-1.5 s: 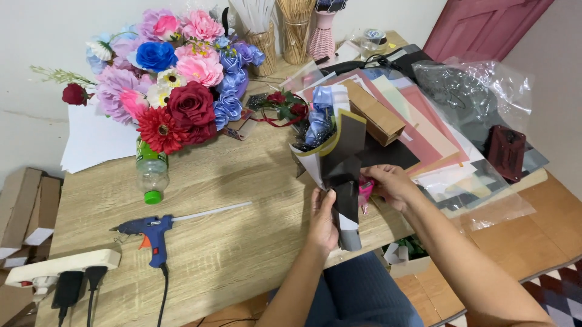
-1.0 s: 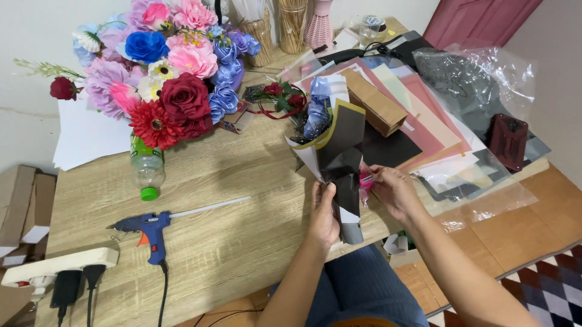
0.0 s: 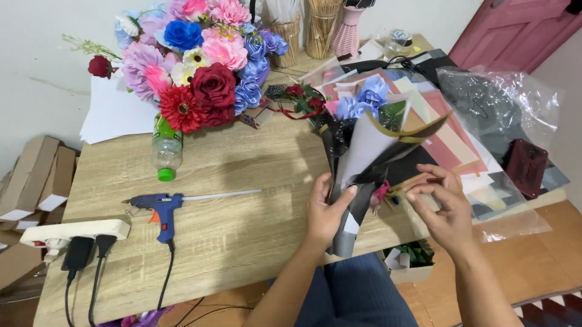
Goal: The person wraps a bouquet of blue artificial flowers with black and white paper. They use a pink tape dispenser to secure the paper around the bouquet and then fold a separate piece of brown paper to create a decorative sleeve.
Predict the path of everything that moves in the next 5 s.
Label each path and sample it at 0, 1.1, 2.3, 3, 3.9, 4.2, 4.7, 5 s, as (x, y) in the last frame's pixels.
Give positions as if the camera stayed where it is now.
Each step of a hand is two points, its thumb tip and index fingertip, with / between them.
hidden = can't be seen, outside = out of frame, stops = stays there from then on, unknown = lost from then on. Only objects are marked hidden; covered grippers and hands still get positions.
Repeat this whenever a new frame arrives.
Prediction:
wrapped bouquet of blue roses: (364, 154) (385, 155) (384, 144) (383, 140) (368, 149) (365, 149) (351, 144) (344, 146)
left hand: (356, 189)/(334, 175) (371, 201)/(350, 174) (366, 205)/(350, 178) (365, 193)/(341, 177) (356, 194)/(335, 178) (354, 191)/(335, 176) (354, 193)/(334, 163) (359, 190)/(328, 156)
right hand: (408, 195)/(408, 192) (377, 200)/(376, 198) (362, 191)/(371, 176) (357, 181)/(451, 163) (364, 201)/(391, 173) (366, 196)/(394, 165) (368, 186)/(376, 169) (361, 196)/(371, 184)

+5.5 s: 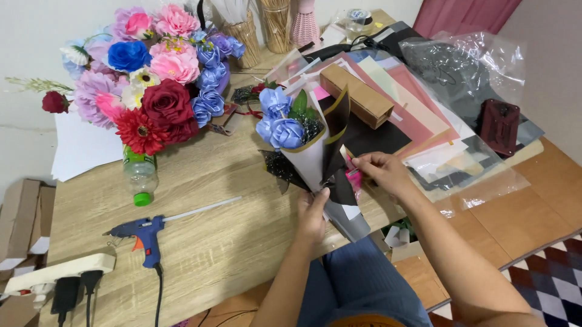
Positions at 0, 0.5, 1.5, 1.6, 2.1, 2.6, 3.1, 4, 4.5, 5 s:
wrapped bouquet of blue roses: (314, 159) (317, 162) (316, 165) (314, 166) (295, 171) (294, 172) (289, 171) (305, 133) (308, 136) (304, 140)
left hand: (328, 190)/(320, 178) (330, 194)/(325, 184) (330, 192)/(324, 181) (330, 192)/(325, 180) (328, 181)/(322, 176) (331, 175)/(323, 172) (328, 180)/(307, 175) (321, 178)/(277, 148) (262, 160)/(257, 157) (250, 162)/(246, 161)
right hand: (352, 164)/(353, 168) (352, 162)/(353, 165) (360, 181)/(358, 179) (360, 185)/(359, 181) (349, 189)/(350, 187) (340, 181)/(340, 177) (333, 192)/(356, 156) (307, 189)/(311, 169) (285, 187)/(295, 166) (293, 194)/(303, 168)

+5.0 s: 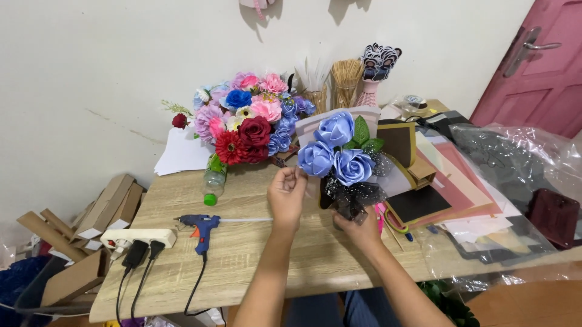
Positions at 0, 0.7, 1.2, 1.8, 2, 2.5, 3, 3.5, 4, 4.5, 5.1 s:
wrapped bouquet of blue roses: (347, 171) (343, 162) (348, 170) (348, 181) (349, 172) (343, 159) (308, 161) (315, 160) (325, 158) (309, 142) (347, 148)
left hand: (304, 175)/(301, 173) (298, 165)/(298, 163) (346, 213)/(335, 201) (354, 229)/(343, 212) (348, 218)/(341, 202) (339, 197)/(332, 184) (309, 206)/(318, 193) (319, 209)/(321, 192) (341, 210)/(331, 187) (327, 179)/(310, 180) (328, 198)/(311, 181)
right hand: (330, 217)/(342, 198) (327, 216)/(347, 203) (335, 220)/(348, 206) (352, 232)/(355, 215) (355, 221)/(358, 209) (348, 211)/(360, 190) (346, 218)/(343, 210) (327, 202)/(339, 187) (343, 198)/(359, 185) (341, 197)/(340, 178) (351, 198)/(365, 179)

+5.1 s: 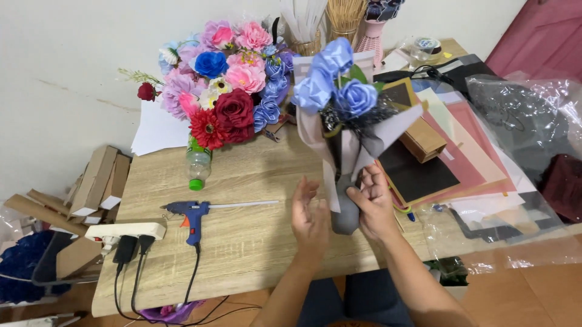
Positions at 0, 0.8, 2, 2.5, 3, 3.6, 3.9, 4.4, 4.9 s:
wrapped bouquet of blue roses: (346, 136) (323, 163) (313, 178) (300, 181) stops
dark brown gold-edged paper sheet: (416, 173) (416, 173) (412, 152) (434, 161) (411, 241) (401, 220) (398, 214) (393, 211) (380, 206)
left hand: (323, 201)/(304, 178) (322, 211)/(305, 185) (317, 204)/(305, 189) (314, 210)/(303, 201) (390, 274)/(429, 246) (364, 237)/(351, 247) (343, 232)/(321, 188) (337, 224)/(339, 198) (329, 222)/(330, 195)
right hand: (351, 189)/(366, 165) (341, 214)/(346, 186) (430, 166)/(432, 160) (467, 158)/(466, 149) (473, 262)/(437, 256) (469, 216)/(471, 199) (468, 195)/(484, 167) (457, 199)/(484, 159) (432, 232)/(431, 192)

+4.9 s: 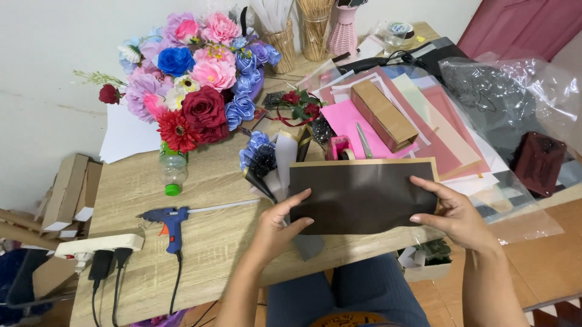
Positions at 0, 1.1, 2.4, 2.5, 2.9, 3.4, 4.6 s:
dark brown gold-edged paper sheet: (363, 196) (364, 189) (359, 201) (364, 206) (344, 236) (353, 213) (341, 194)
left hand: (310, 220)/(310, 191) (293, 211)/(289, 197) (289, 215)/(262, 185) (290, 219)/(290, 210) (263, 241)/(273, 238) (285, 241)/(287, 236) (277, 217)/(266, 202)
right hand: (414, 220)/(410, 180) (418, 219)/(436, 180) (426, 195)/(436, 172) (425, 201)/(426, 194) (407, 220)/(399, 215) (421, 219)/(416, 216) (405, 191)/(414, 194)

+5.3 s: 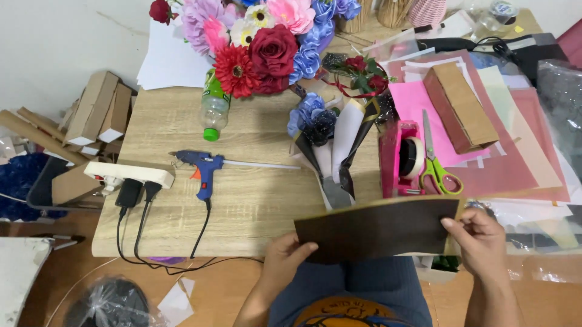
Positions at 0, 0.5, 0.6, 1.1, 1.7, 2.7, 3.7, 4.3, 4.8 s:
dark brown gold-edged paper sheet: (376, 231) (348, 196) (349, 195) (354, 192) (381, 247) (356, 227) (399, 177) stops
pink tape dispenser: (403, 160) (403, 160) (403, 160) (403, 160) (403, 160) (404, 121) (411, 117) stops
left hand: (314, 244)/(315, 241) (292, 206)/(272, 186) (292, 207)/(269, 187) (293, 199)/(270, 177) (322, 228)/(331, 216) (316, 218)/(323, 201) (388, 225)/(379, 206) (361, 195)/(362, 196) (362, 197)/(364, 198)
right hand: (446, 222)/(458, 230) (407, 182)/(415, 188) (412, 182)/(423, 171) (426, 184)/(438, 177) (462, 187)/(473, 177) (410, 160)/(459, 117) (400, 206)/(406, 196) (411, 211)/(432, 196) (419, 207)/(445, 181)

